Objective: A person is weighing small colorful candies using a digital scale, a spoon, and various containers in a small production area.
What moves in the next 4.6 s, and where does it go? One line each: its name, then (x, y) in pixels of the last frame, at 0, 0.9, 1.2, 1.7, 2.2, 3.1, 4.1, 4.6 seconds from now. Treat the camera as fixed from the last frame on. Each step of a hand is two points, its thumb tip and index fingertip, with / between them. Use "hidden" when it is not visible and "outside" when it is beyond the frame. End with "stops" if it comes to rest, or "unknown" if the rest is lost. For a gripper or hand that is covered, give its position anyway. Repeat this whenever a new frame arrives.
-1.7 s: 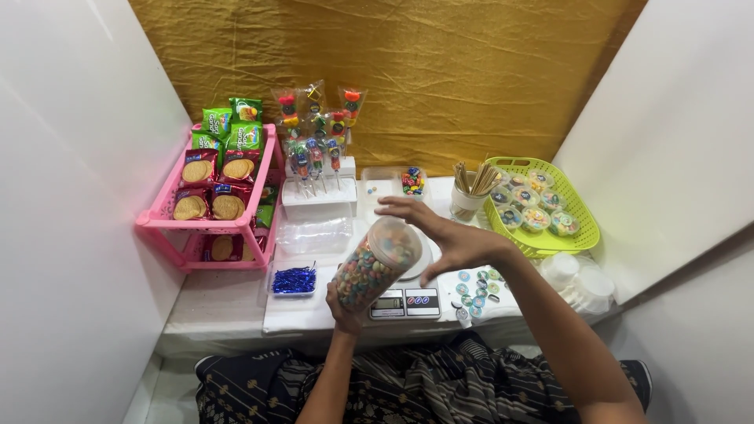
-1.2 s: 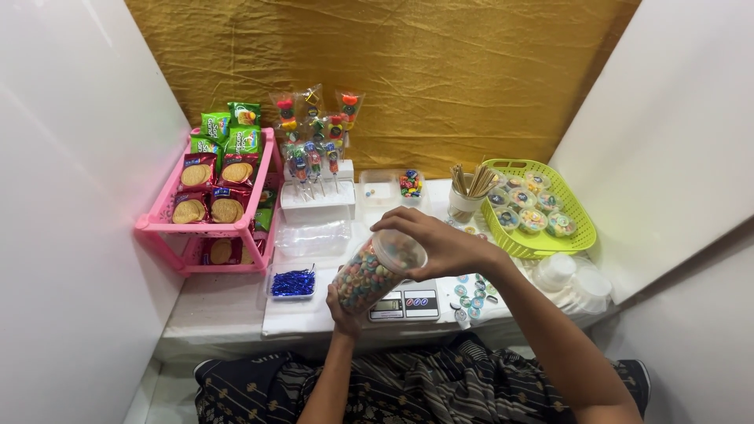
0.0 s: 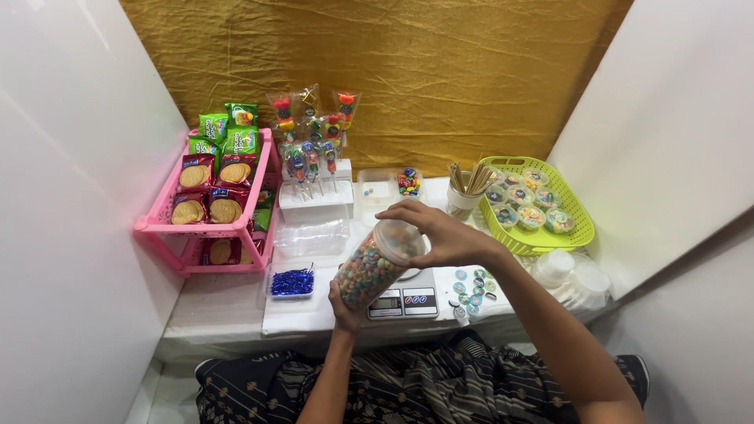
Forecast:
clear jar of colorful candies: (377, 266) (373, 264) (377, 264) (373, 264) (366, 258) (369, 256) stops
translucent round jar lid: (399, 240) (396, 237) (405, 237) (435, 228) (443, 258) hidden (450, 262) (450, 262)
right hand: (409, 265)/(378, 218) (385, 269)/(376, 209) (405, 260)/(380, 212) (433, 249)/(422, 204) (450, 274)/(433, 239) (414, 246)/(423, 220) (369, 258)/(383, 223) (364, 255)/(388, 228)

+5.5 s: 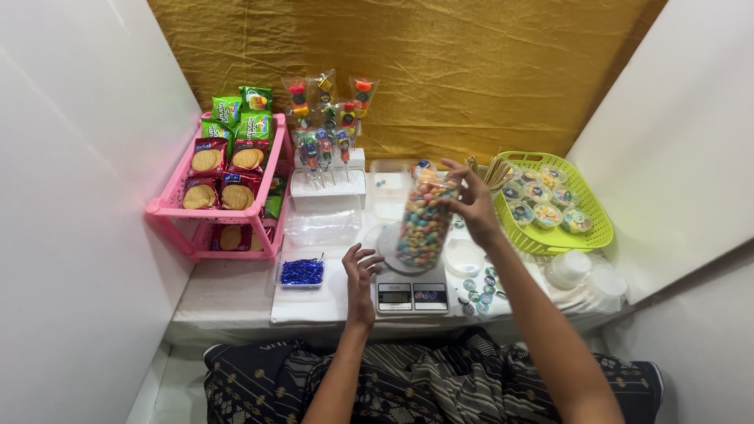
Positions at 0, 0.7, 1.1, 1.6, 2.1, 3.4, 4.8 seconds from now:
clear jar of colorful candies: (426, 220) (473, 222) (472, 219) (470, 214) (465, 214) (461, 215) (458, 218)
right hand: (433, 201)/(445, 180) (470, 199)/(466, 183) (468, 195)/(458, 181) (458, 198)/(441, 186) (450, 200)/(430, 189) (448, 192)/(430, 185) (448, 193)/(435, 184)

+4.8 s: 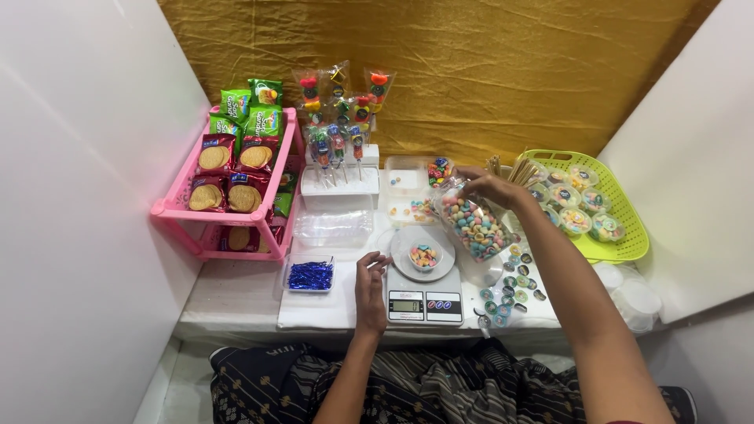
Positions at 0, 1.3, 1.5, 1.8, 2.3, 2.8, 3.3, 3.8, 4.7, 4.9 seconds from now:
clear jar of colorful candies: (474, 223) (495, 212) (499, 212) (491, 219) (400, 256) (378, 257) (377, 254) (383, 258) (400, 280) (409, 287)
translucent round jar lid: (478, 269) (478, 269) (478, 269) (478, 269) (478, 269) (478, 269) (477, 267) (469, 239) (408, 266) (419, 274)
left hand: (374, 270)/(380, 254) (377, 270)/(382, 255) (378, 271)/(383, 256) (397, 279)/(389, 259) (399, 310)/(372, 251) (410, 285)/(357, 247) (407, 282)/(356, 246) (410, 286)/(362, 248) (421, 301)/(386, 255) (426, 314)/(399, 260)
right hand: (464, 197)/(450, 186) (495, 221)/(505, 187) (497, 219)/(511, 187) (487, 224)/(501, 193) (395, 273)/(404, 232) (387, 294)/(395, 229) (470, 289)/(473, 249) (460, 262)/(458, 213) (392, 302)/(374, 261) (411, 320)/(383, 271)

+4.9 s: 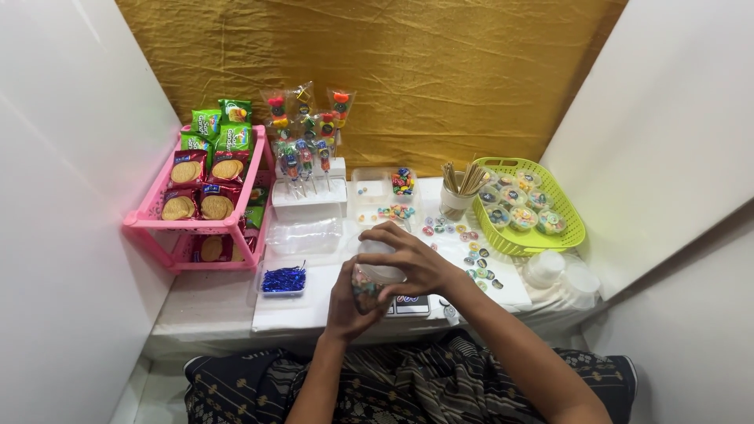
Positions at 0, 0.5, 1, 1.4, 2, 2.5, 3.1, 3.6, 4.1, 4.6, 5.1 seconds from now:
clear jar of colorful candies: (375, 276) (393, 301) (393, 312) (393, 303) (394, 267) (399, 273) (405, 289) (406, 278) (398, 275) (399, 271) (405, 305)
translucent round jar lid: (382, 259) (403, 262) (409, 261) (404, 254) (405, 245) (410, 252) (415, 262) (414, 255) (404, 254) (406, 249) (455, 244)
left hand: (393, 303)/(366, 254) (396, 324)/(401, 284) (370, 312)/(393, 281) (381, 309)/(398, 279) (405, 301)/(385, 248) (409, 305)/(389, 254) (417, 320)/(405, 267) (419, 310)/(397, 255) (415, 298)/(389, 250) (413, 300)/(387, 251) (401, 325)/(417, 291)
right hand: (377, 302)/(350, 260) (403, 287)/(376, 266) (416, 284)/(385, 264) (403, 277)/(382, 264) (387, 272)/(381, 226) (393, 277)/(386, 237) (404, 289)/(385, 254) (399, 276)/(385, 242) (383, 274)/(376, 239) (385, 265)/(386, 234) (455, 281)/(421, 240)

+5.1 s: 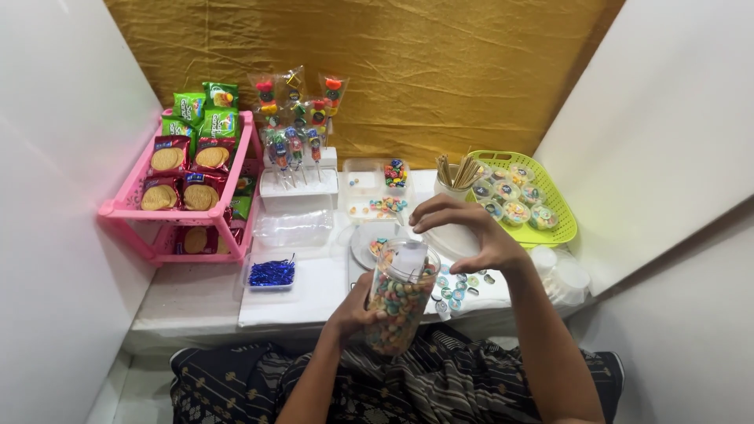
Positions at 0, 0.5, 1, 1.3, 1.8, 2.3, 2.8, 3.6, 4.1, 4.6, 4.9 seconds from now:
clear jar of colorful candies: (398, 299) (399, 307) (395, 312) (396, 312) (389, 259) (400, 278) (383, 257) (382, 259) (385, 263) (397, 294) (388, 260)
translucent round jar lid: (452, 238) (417, 266) (412, 269) (411, 262) (396, 233) (412, 255) (392, 238) (389, 242) (395, 244) (409, 259) (399, 239)
left hand: (394, 320)/(410, 284) (395, 323)/(414, 290) (388, 321)/(411, 274) (385, 314)/(406, 272) (408, 287)/(378, 241) (407, 319)/(396, 259) (398, 290)/(370, 240) (399, 293)/(372, 242) (401, 301)/(377, 248) (397, 322)/(401, 270) (401, 296)/(377, 243)
right hand: (451, 276)/(417, 234) (423, 309)/(382, 269) (412, 307)/(382, 274) (412, 295)/(379, 265) (374, 240)/(381, 217) (427, 285)/(386, 233) (396, 260)/(396, 200) (379, 283)/(392, 199) (377, 274)/(380, 226) (415, 300)/(384, 235) (376, 262)/(382, 221)

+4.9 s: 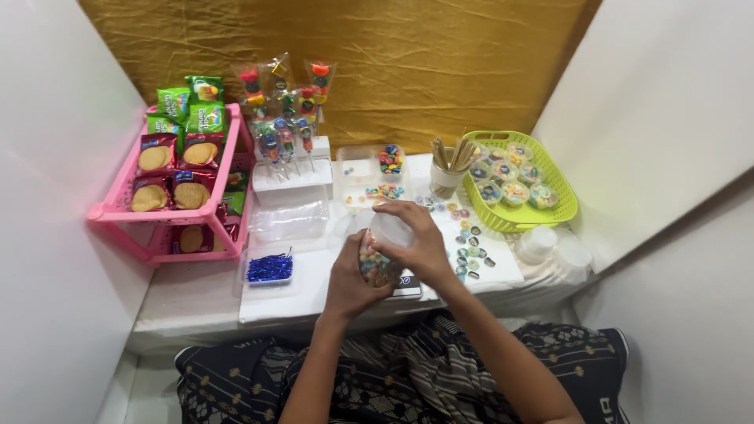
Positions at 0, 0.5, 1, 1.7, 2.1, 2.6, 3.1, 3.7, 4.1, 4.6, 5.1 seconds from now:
clear jar of colorful candies: (383, 250) (390, 279) (389, 253) (398, 269) (393, 249) (448, 98) (441, 106) (430, 140) (436, 136) stops
translucent round jar lid: (392, 228) (400, 242) (397, 231) (408, 243) (403, 229) (482, 74) (458, 83) (438, 116) stops
small clear plastic spoon: hidden hidden hidden hidden hidden (398, 203) (398, 203) (398, 203) (398, 203) (384, 215) (388, 199)
left hand: (398, 286)/(371, 233) (393, 311)/(394, 254) (403, 288)/(379, 234) (408, 307)/(397, 248) (410, 298)/(382, 229) (351, 248)/(340, 234) (351, 245)/(336, 227) (356, 247)/(337, 225) (354, 246)/(336, 227) (344, 251)/(335, 231) (342, 251)/(336, 239)
right hand: (369, 253)/(375, 211) (406, 282)/(377, 216) (377, 270)/(381, 206) (389, 269)/(386, 209) (387, 271)/(386, 197) (455, 83)/(492, 51) (432, 99)/(469, 63) (425, 130)/(437, 102) (405, 167)/(412, 152) (392, 213)/(390, 204) (408, 202)/(395, 195)

